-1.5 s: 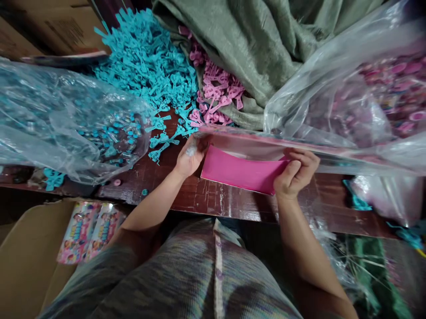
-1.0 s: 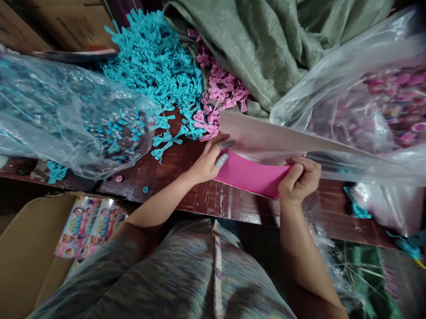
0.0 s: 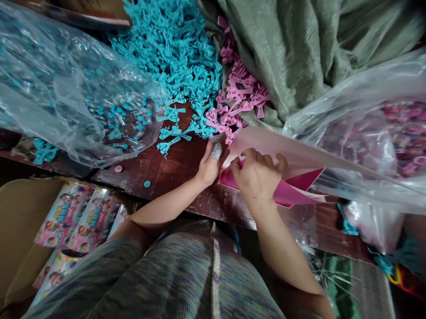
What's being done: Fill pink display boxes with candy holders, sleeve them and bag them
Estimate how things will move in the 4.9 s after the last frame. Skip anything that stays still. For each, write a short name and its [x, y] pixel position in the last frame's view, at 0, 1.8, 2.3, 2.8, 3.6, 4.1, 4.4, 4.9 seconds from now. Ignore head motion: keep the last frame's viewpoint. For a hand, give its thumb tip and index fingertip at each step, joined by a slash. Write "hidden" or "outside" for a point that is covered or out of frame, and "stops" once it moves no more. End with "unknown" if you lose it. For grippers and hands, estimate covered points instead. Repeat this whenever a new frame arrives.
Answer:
pink display box with white lid: [281, 170] [275, 166] [287, 168] [289, 182] [299, 165] [299, 172] [298, 169] [298, 168]
left hand: [222, 144]/[224, 135] [262, 153]/[256, 155] [230, 131]/[232, 124] [254, 145]/[250, 149] [247, 143]/[246, 147] [248, 143]/[243, 148] [246, 142]/[245, 145] [245, 148]/[242, 153]
right hand: [240, 156]/[241, 156] [277, 157]/[273, 164] [246, 164]/[260, 152] unknown

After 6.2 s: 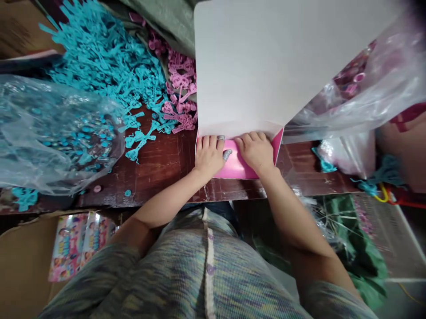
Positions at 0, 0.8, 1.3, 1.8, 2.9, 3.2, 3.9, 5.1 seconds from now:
pink display box with white lid: [238, 131] [235, 124] [239, 130] [218, 135] stops
blue plastic candy holder: hidden hidden hidden hidden [124, 171] [135, 175] [101, 180] [150, 167]
clear candy tube with blue cap: hidden hidden hidden hidden [119, 157] [126, 168] [91, 171] [154, 156]
clear candy tube with blue cap: hidden hidden hidden hidden hidden hidden [106, 162] [154, 162]
left hand: [230, 151]/[225, 139] [224, 162]/[226, 152] [218, 175]/[219, 163] [137, 161]/[139, 154] [111, 174]/[117, 174] [118, 173]/[127, 177] [96, 181]/[102, 181] [148, 170]/[146, 157]
right hand: [237, 139]/[240, 141] [228, 137]/[226, 132] [212, 148]/[207, 137] [134, 152]/[125, 146] [116, 159]/[110, 155] [123, 171]/[121, 169] [106, 163]/[106, 159] [144, 167]/[147, 154]

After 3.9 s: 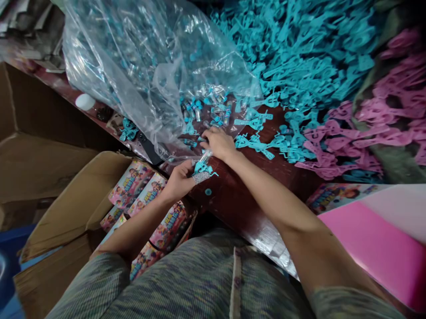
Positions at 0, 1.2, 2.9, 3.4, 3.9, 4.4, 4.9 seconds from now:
blue plastic candy holder: [203, 167] [268, 194] hidden [377, 201] stops
blue plastic candy holder: [246, 142] [246, 142] [246, 142] [244, 142] [231, 133] [190, 154] [242, 194]
clear candy tube with blue cap: [206, 155] [293, 195] hidden hidden hidden hidden hidden
clear candy tube with blue cap: [205, 140] [300, 211] hidden hidden hidden hidden hidden
clear candy tube with blue cap: hidden hidden hidden hidden hidden [207, 138] [260, 196]
left hand: [211, 175]/[207, 170] [272, 204]/[281, 188] [180, 58]/[166, 59] [213, 101]/[207, 93] [233, 141]/[231, 132] [200, 162]/[191, 154] [240, 198]/[247, 200]
right hand: [205, 142]/[205, 137] [305, 225]/[295, 193] [300, 187]/[337, 169] [249, 147]/[247, 139] [236, 156]/[233, 141] [208, 141]/[204, 134] [257, 200]/[254, 189]

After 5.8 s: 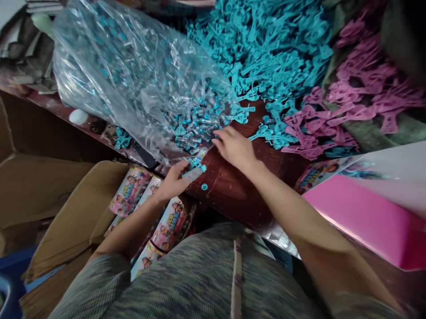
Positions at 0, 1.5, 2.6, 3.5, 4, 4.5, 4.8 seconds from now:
blue plastic candy holder: [196, 165] [303, 206] [346, 176] stops
blue plastic candy holder: [242, 149] [242, 149] [242, 149] [231, 160] [227, 153] [232, 169] [229, 162]
clear candy tube with blue cap: [202, 154] [320, 207] [373, 180] hidden hidden hidden hidden
clear candy tube with blue cap: [212, 136] [322, 226] [373, 184] hidden hidden hidden hidden
clear candy tube with blue cap: hidden hidden hidden [224, 128] [234, 118] [244, 163] [238, 161]
left hand: [202, 169]/[201, 169] [312, 227]/[289, 220] [300, 204]/[308, 177] [234, 185]/[232, 185] [218, 160]/[225, 154] [226, 168]/[233, 169] [218, 166]/[230, 159]
right hand: [214, 141]/[213, 135] [318, 244]/[388, 204] [360, 188]/[353, 175] [227, 132]/[223, 126] [231, 132]/[228, 117] [244, 167]/[237, 161] [239, 156]/[240, 169]

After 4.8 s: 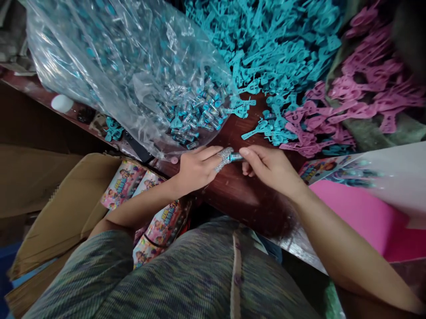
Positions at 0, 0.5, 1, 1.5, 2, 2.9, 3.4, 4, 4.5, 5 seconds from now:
blue plastic candy holder: [227, 157] [200, 153] [212, 157] [255, 171] [323, 197] [340, 183] [335, 187] stops
blue plastic candy holder: [260, 129] [260, 129] [260, 129] [260, 129] [260, 129] [269, 124] [213, 154] [209, 164] [197, 159] [208, 164]
clear candy tube with blue cap: [237, 157] [205, 141] [218, 144] [275, 166] [351, 197] hidden hidden hidden hidden hidden
clear candy tube with blue cap: hidden [214, 121] [238, 143] [273, 174] [352, 215] hidden hidden hidden hidden hidden
clear candy tube with blue cap: hidden hidden hidden hidden hidden hidden hidden [219, 157] [204, 152] [214, 150]
left hand: [216, 162]/[228, 154] [196, 155]/[198, 156] [221, 161]/[216, 161] [251, 173]/[249, 170] [309, 203]/[320, 184] [262, 132]/[266, 119] [206, 163]/[213, 156] [208, 164]/[208, 172] [191, 163]/[195, 163] [214, 170]/[210, 168]
right hand: [239, 151]/[238, 165] [213, 125]/[214, 125] [227, 148]/[227, 138] [276, 170]/[263, 179] [337, 218]/[336, 199] [350, 191]/[345, 190] [240, 141]/[234, 128] [221, 161]/[215, 156] [208, 144]/[210, 141] [227, 169]/[219, 162]

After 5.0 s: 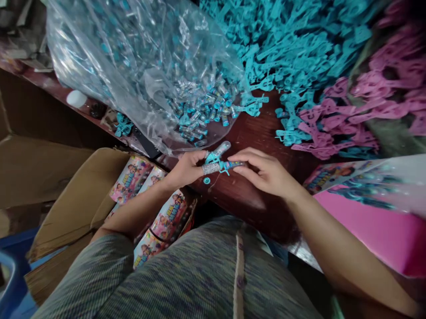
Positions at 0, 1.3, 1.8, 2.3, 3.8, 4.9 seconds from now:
blue plastic candy holder: [216, 162] [378, 214] [355, 199] [344, 194] [340, 201] [340, 201]
clear candy tube with blue cap: [222, 148] [422, 235] [397, 203] [390, 198] hidden hidden
clear candy tube with blue cap: [234, 164] [422, 240] [385, 214] [368, 207] hidden hidden
pink plastic candy holder: hidden hidden hidden hidden [316, 144] [295, 144]
left hand: [222, 168]/[217, 166] [312, 213]/[342, 162] [311, 200]/[326, 175] [310, 199]/[325, 174] [273, 133]/[282, 139] [282, 161]/[298, 148]
right hand: [236, 168]/[228, 160] [392, 234]/[392, 219] [376, 214]/[365, 205] [353, 205]/[350, 198] [279, 153]/[272, 153] [288, 127]/[297, 115]

